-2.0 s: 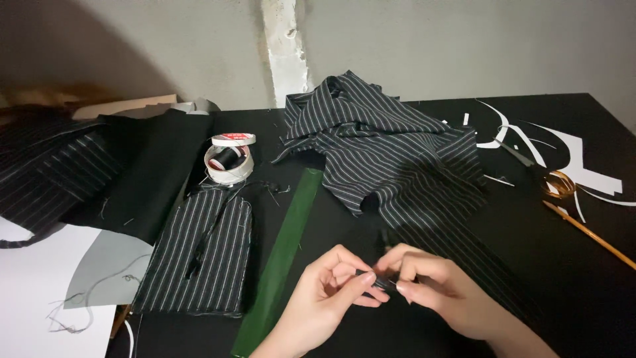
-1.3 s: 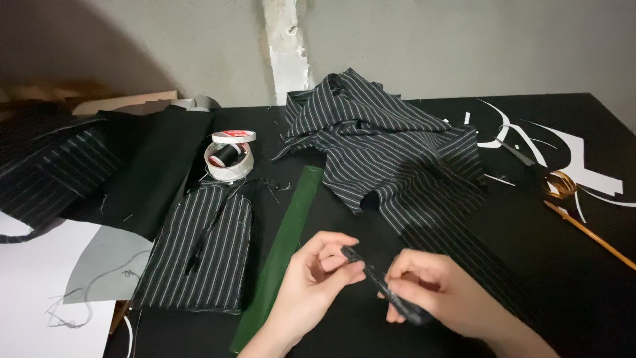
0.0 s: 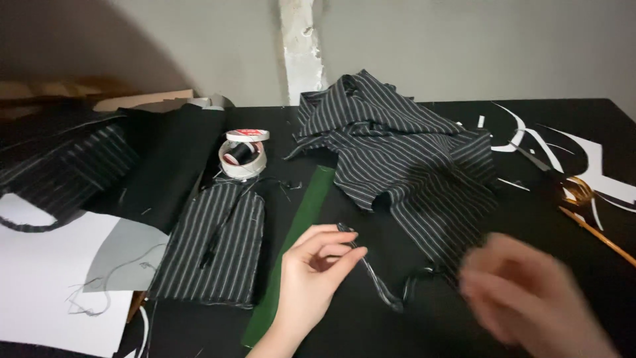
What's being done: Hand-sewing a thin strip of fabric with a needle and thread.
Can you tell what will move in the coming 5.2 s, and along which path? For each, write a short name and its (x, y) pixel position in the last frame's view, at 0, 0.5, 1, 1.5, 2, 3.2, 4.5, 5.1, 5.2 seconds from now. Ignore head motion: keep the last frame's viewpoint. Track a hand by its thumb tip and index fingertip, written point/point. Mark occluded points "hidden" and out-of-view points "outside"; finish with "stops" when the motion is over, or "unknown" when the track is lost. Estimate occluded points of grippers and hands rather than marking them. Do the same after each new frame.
thin pinstriped fabric strip: (384, 292) (381, 302) (375, 302) (374, 306) (377, 309) (384, 309) (395, 325) stops
left hand: (360, 252)/(355, 237) (362, 255)/(360, 235) (370, 261)/(369, 246) (371, 267)/(379, 251) (374, 271)/(381, 253) (371, 276)/(386, 264) (390, 285)/(400, 266) (390, 285)/(395, 262) (388, 284)/(393, 261)
right hand: (470, 280)/(481, 287) (571, 198)/(558, 205) (406, 261)/(404, 265) (392, 278)/(386, 278) (393, 280)/(387, 279) (388, 275)/(385, 281) (393, 266)/(382, 268) (523, 208)/(521, 206) (538, 208)/(542, 204)

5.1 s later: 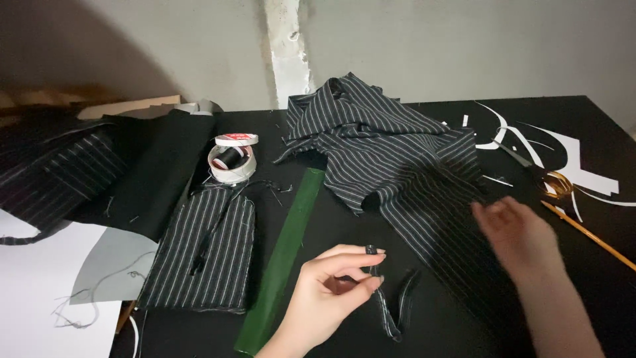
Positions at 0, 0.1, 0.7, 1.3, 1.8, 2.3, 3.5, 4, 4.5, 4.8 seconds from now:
thin pinstriped fabric strip: (388, 320) (389, 322) (387, 311) (391, 314) (387, 312) (385, 313) (382, 327) (381, 330) stops
sewing needle with thread: hidden hidden hidden (373, 271) hidden hidden (373, 280) (371, 282) (392, 265) (387, 268)
left hand: (380, 283)/(384, 261) (378, 283)/(382, 259) (369, 268)/(368, 251) (370, 268)/(364, 245) (372, 271)/(368, 246) (375, 277)/(369, 239) (375, 290)/(378, 263) stops
right hand: (507, 204)/(505, 202) (522, 203)/(525, 199) (428, 237)/(420, 236) (373, 283)/(386, 300) (375, 286)/(389, 291) (394, 269)/(373, 259) (379, 281)/(378, 291) (371, 287)/(373, 283) (408, 261)/(409, 265) (551, 232)/(537, 223)

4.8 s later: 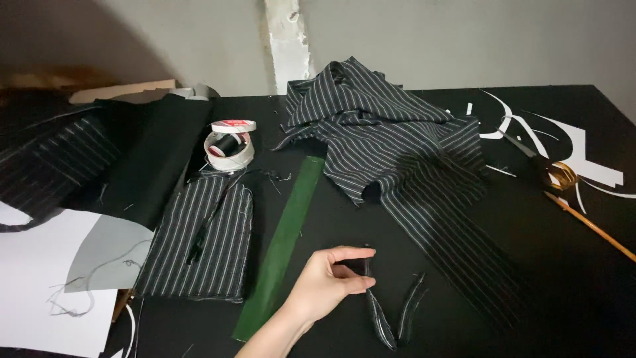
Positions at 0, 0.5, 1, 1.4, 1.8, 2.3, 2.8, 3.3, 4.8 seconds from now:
thin pinstriped fabric strip: (381, 323) (376, 325) (376, 327) (380, 326) (385, 325) (378, 318) (378, 321) (375, 324) (383, 303)
sewing needle with thread: (391, 260) (383, 265) (376, 269) (373, 268) (374, 268) (375, 268) (376, 269) hidden (375, 251)
left hand: (374, 283)/(375, 253) (373, 284)/(377, 255) (374, 286)/(377, 253) (376, 285)/(379, 253) (374, 285)/(382, 257) (374, 276)/(375, 250) (375, 284)/(378, 248) (373, 286)/(378, 244) (390, 277)/(364, 263)
right hand: (565, 225)/(549, 215) (418, 261)/(401, 252) (397, 268)/(395, 279) (394, 270)/(394, 282) (384, 273)/(381, 282) (369, 263)/(363, 261) (376, 272)/(374, 277) (470, 193)/(465, 198) (381, 259)/(374, 258)

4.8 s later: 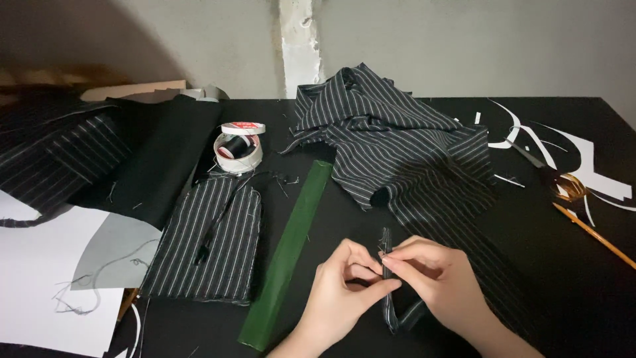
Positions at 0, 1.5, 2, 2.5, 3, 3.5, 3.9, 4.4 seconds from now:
thin pinstriped fabric strip: (390, 310) (405, 248) (406, 299) (409, 304) (410, 299) (411, 304) (408, 304) (398, 306)
sewing needle with thread: (383, 258) (403, 222) (401, 237) (420, 217) (405, 247) (407, 252) (404, 251) (395, 259)
left hand: (397, 285)/(372, 269) (465, 287)/(461, 285) (415, 258)/(405, 252) (411, 260)/(410, 231) (408, 259)/(407, 230) (413, 262)/(411, 225) (409, 262)/(408, 227) (400, 267)/(399, 242)
right hand: (389, 265)/(381, 264) (411, 231)/(401, 227) (406, 241)/(399, 242) (430, 225)/(424, 220) (412, 250)/(408, 248) (411, 250)/(407, 256) (408, 252)/(402, 256) (396, 261)/(397, 271)

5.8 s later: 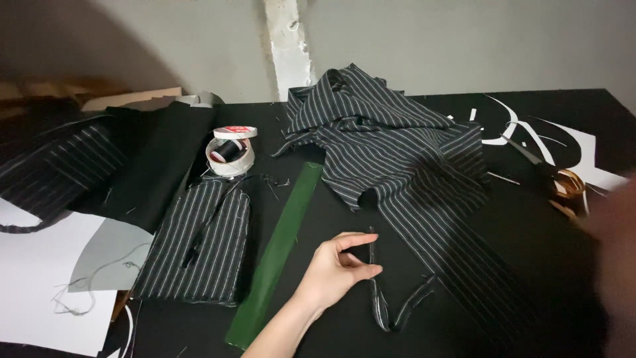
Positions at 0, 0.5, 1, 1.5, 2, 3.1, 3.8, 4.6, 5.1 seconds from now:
sewing needle with thread: hidden (382, 261) (378, 261) (368, 257) (385, 225) (515, 187) (379, 256) (378, 264) (377, 261)
left hand: (380, 272)/(378, 239) (380, 277)/(377, 238) (380, 275)/(378, 239) (376, 267)/(376, 236) (385, 271)/(383, 234) (386, 279)/(389, 238) (378, 269)/(378, 223) (380, 277)/(383, 241) (381, 279)/(381, 244)

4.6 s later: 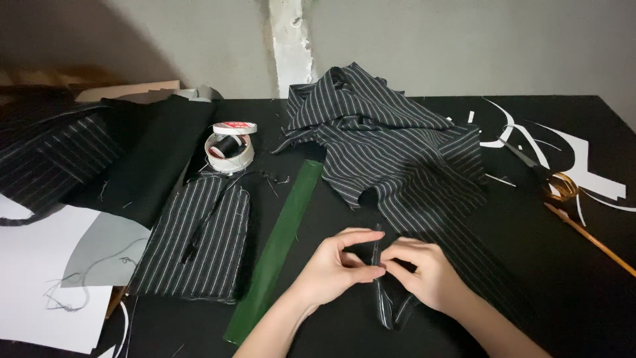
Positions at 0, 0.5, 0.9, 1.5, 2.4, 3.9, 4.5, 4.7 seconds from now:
thin pinstriped fabric strip: (384, 305) (388, 309) (386, 308) (384, 305) (384, 301) (391, 298) (396, 309) (396, 309)
sewing needle with thread: (381, 261) (379, 258) (383, 252) (382, 255) (382, 258) hidden (396, 250) hidden
left hand: (383, 273)/(386, 237) (383, 276)/(383, 240) (384, 277)/(385, 240) (382, 275)/(383, 238) (381, 269)/(380, 229) (378, 266)/(391, 234) (398, 278)/(397, 233) (398, 277)/(396, 231)
right hand: (383, 261)/(383, 267) (380, 264)/(378, 259) (392, 251)/(390, 253) (595, 194)/(610, 198) (391, 260)/(393, 268) (390, 254)/(392, 258) (401, 252)/(402, 257) (427, 234)/(422, 233)

